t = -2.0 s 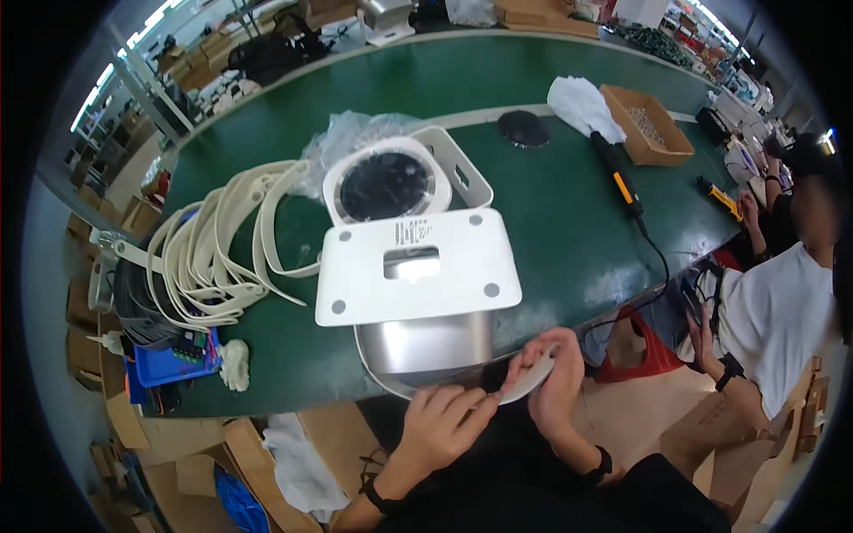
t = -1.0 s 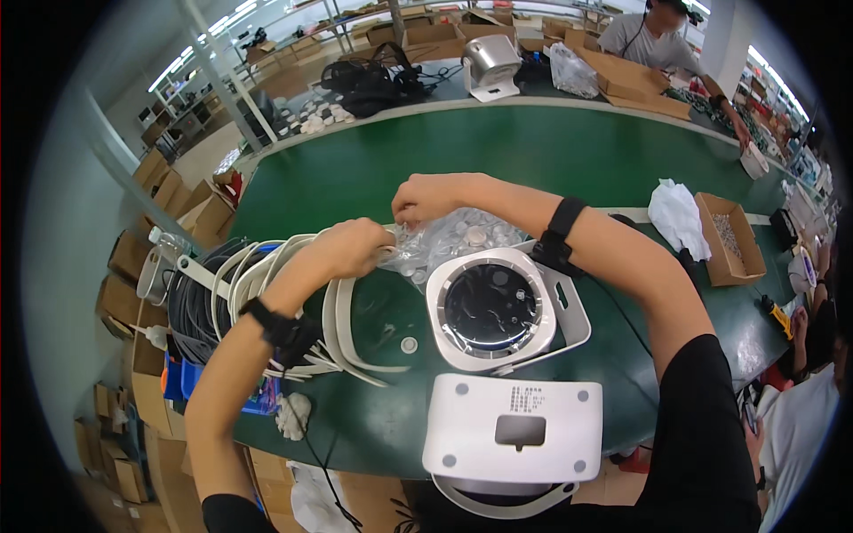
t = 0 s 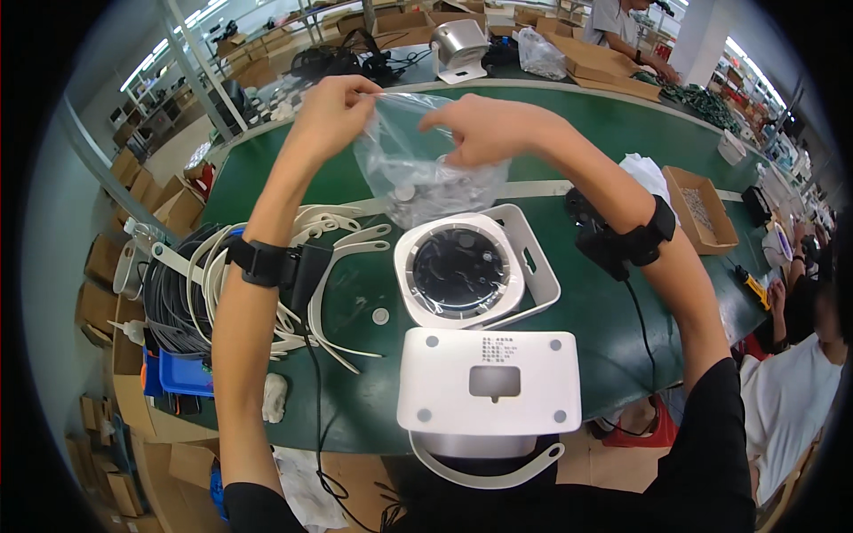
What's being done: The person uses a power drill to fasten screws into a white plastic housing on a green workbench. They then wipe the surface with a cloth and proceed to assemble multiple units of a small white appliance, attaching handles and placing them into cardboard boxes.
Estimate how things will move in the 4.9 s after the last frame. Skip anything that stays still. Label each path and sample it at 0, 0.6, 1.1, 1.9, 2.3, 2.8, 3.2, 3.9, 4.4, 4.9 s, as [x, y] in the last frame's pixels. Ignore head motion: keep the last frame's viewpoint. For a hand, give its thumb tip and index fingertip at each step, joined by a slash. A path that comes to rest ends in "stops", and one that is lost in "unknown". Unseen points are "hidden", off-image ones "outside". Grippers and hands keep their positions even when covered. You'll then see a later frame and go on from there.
white and silver fan with stand: [489, 393] [489, 393] [489, 393] [509, 438] [476, 432] [401, 424] [380, 407] [367, 416] [361, 418] [396, 410]
clear plastic bag of caps: [429, 163] [415, 178] [400, 181] [404, 189] stops
white handle strap: [480, 481] [480, 481] [480, 481] [480, 481] [480, 481] [480, 481] [414, 479] [276, 449] [276, 506] [311, 488]
left hand: [373, 101]/[376, 94] [382, 333]/[389, 299] [351, 207]/[340, 208] [423, 429]/[422, 402] [471, 398]/[420, 402] [382, 379]/[327, 388] [385, 343]/[340, 352] [353, 374]/[296, 393] [354, 352]/[287, 371] [285, 257]/[266, 305]
right hand: [455, 162]/[427, 130] [476, 191]/[459, 184] [460, 197]/[451, 192] [559, 464]/[532, 454] [499, 484]/[515, 478] [413, 449]/[430, 357] [392, 434]/[424, 361] [384, 441]/[387, 385] [371, 432]/[375, 385] [407, 387]/[407, 359]

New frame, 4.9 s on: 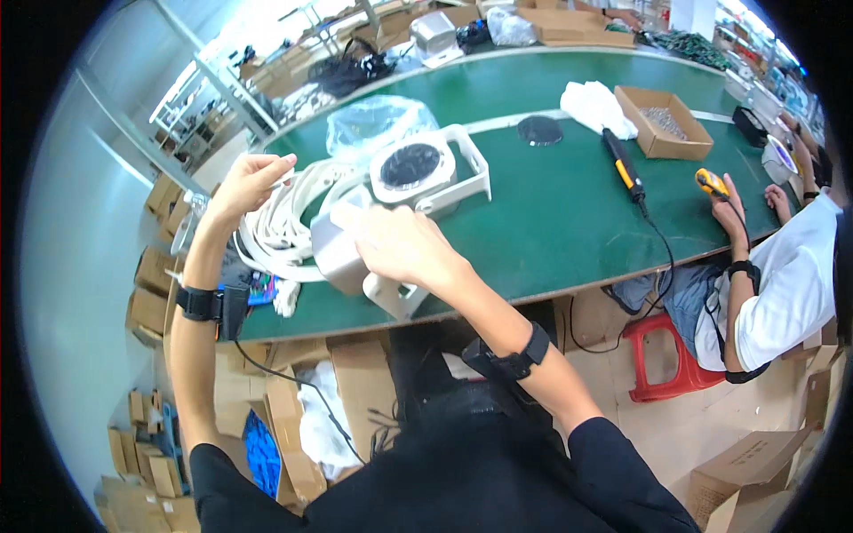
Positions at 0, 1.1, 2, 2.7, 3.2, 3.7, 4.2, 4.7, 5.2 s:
white and silver fan with stand: [353, 249] [359, 247] [363, 278] [506, 225] [547, 210] [560, 180] [548, 201] stops
white and silver fan with stand: [422, 171] [422, 171] [422, 171] [422, 171] [422, 171] [438, 193] [426, 238] [443, 170] [558, 153]
white handle strap: [273, 264] [246, 109] hidden hidden hidden hidden hidden hidden hidden
left hand: [291, 155]/[280, 187] [312, 83]/[310, 56] [325, 315]/[331, 234] [432, 237]/[481, 187] [477, 225]/[514, 189] [419, 231]/[450, 183] [418, 270]/[421, 185] [423, 179]/[410, 96] [542, 153]/[571, 86]
right hand: [366, 240]/[372, 227] [373, 248]/[386, 228] [391, 279]/[384, 252] [549, 283]/[535, 220] [566, 270]/[577, 224] [575, 237]/[587, 197] [511, 215]/[512, 190] [583, 221]/[610, 202] [587, 230]/[604, 199]

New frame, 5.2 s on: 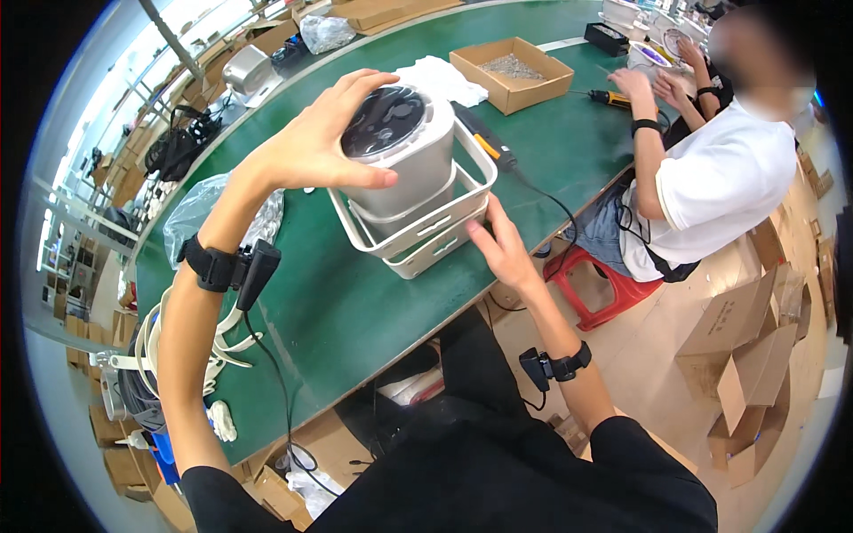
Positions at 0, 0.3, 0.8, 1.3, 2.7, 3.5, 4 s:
white and silver fan with stand: [404, 157] [397, 146] [385, 126] stops
white wrapping bag: hidden hidden hidden hidden outside [598, 525] outside
left hand: [383, 176]/[394, 78] [385, 166]/[383, 75] [319, 183]/[321, 173] [197, 196]/[188, 184] [601, 524]/[601, 530] [600, 523]/[607, 527] outside
right hand: [466, 225]/[473, 183] [441, 225]/[463, 170] [459, 224]/[476, 175] [458, 219]/[473, 174] [267, 340]/[238, 370] [233, 275]/[207, 290] [264, 310]/[238, 332]

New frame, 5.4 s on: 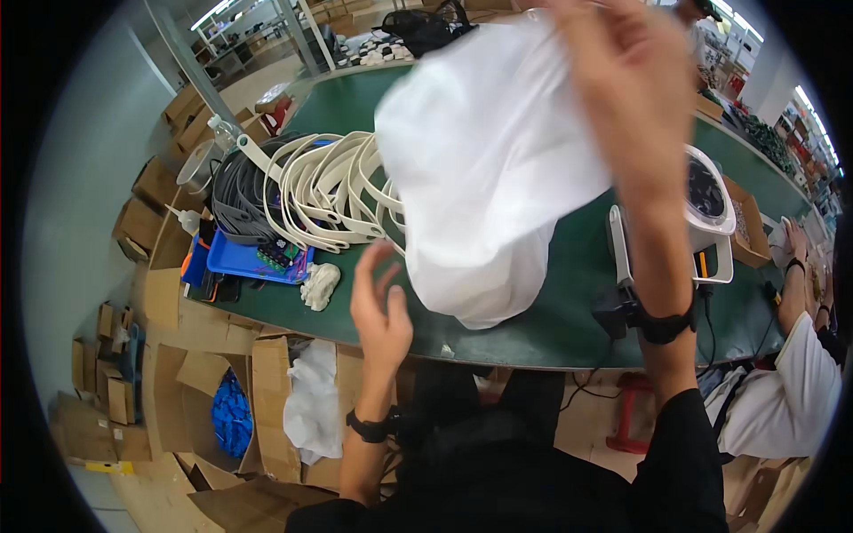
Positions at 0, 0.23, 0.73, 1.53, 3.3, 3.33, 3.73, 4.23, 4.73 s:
white and silver fan with stand: hidden [489, 295] [475, 242] [466, 250] [466, 253] [468, 251] [472, 256] stops
white handle strap: hidden hidden [462, 305] hidden [460, 355] [460, 355] [474, 350] [490, 375] [494, 440]
white wrapping bag: [486, 173] [504, 142] [305, 428] [308, 388] stops
left hand: [407, 289]/[384, 245] [469, 298]/[381, 178] [325, 436]/[310, 431] [461, 318]/[387, 237] [405, 284]/[416, 267] [425, 288]/[434, 266] [450, 280]/[458, 254] [358, 321]/[384, 324] [451, 375]/[462, 379]
right hand: outside/[550, 8] [579, 68]/[570, 25] [651, 281]/[641, 275] [516, 256]/[513, 211] [531, 307]/[528, 254] [531, 304]/[528, 251] [533, 291]/[521, 271] [570, 311]/[565, 301] [500, 366]/[489, 356]

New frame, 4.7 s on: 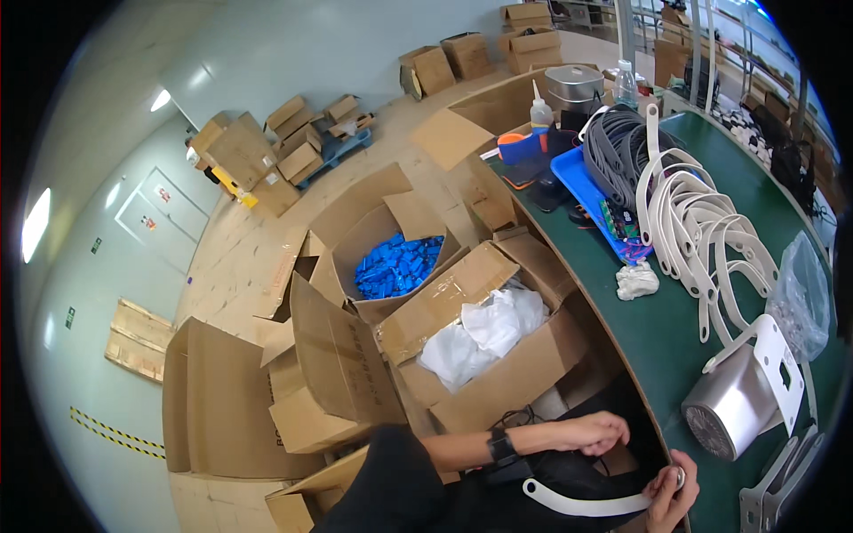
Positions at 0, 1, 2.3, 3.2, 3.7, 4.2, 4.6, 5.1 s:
white and silver fan with stand: [744, 393] [744, 393] [744, 393] [738, 420] [764, 419] [766, 438] [782, 380] [799, 388]
white handle strap: [593, 506] [557, 510] [703, 160] hidden hidden hidden hidden hidden
left hand: [624, 434]/[623, 445] [614, 411]/[616, 417] [733, 173]/[725, 173] [731, 343]/[745, 324] [751, 362]/[769, 331] [749, 432]/[797, 384] [792, 324]/[793, 333] [781, 390]/[816, 323]
right hand: [669, 467]/[669, 453] [601, 457]/[645, 407] unknown

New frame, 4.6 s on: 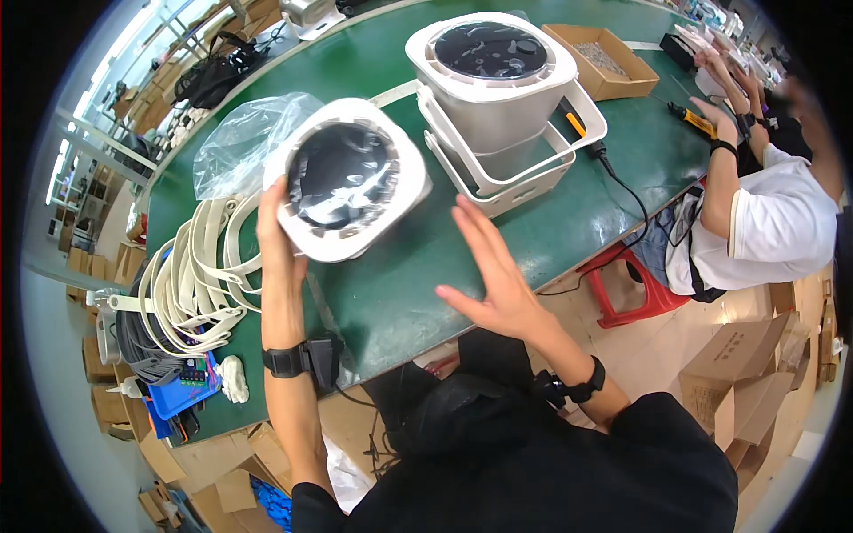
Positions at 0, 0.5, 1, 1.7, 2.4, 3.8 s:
white and silver fan with stand: [346, 180] [354, 154] [357, 177] [400, 195] stops
white and silver fan with stand: hidden hidden hidden hidden [592, 527] [345, 530]
left hand: [274, 180]/[298, 163] [347, 193]/[279, 132] [281, 178]/[325, 179] [315, 294]/[304, 261] [547, 522]/[551, 518] outside
right hand: [443, 288]/[456, 212] [434, 280]/[425, 248] [512, 271]/[502, 264] [518, 253]/[522, 255] [326, 282]/[277, 317] [437, 510]/[325, 457]

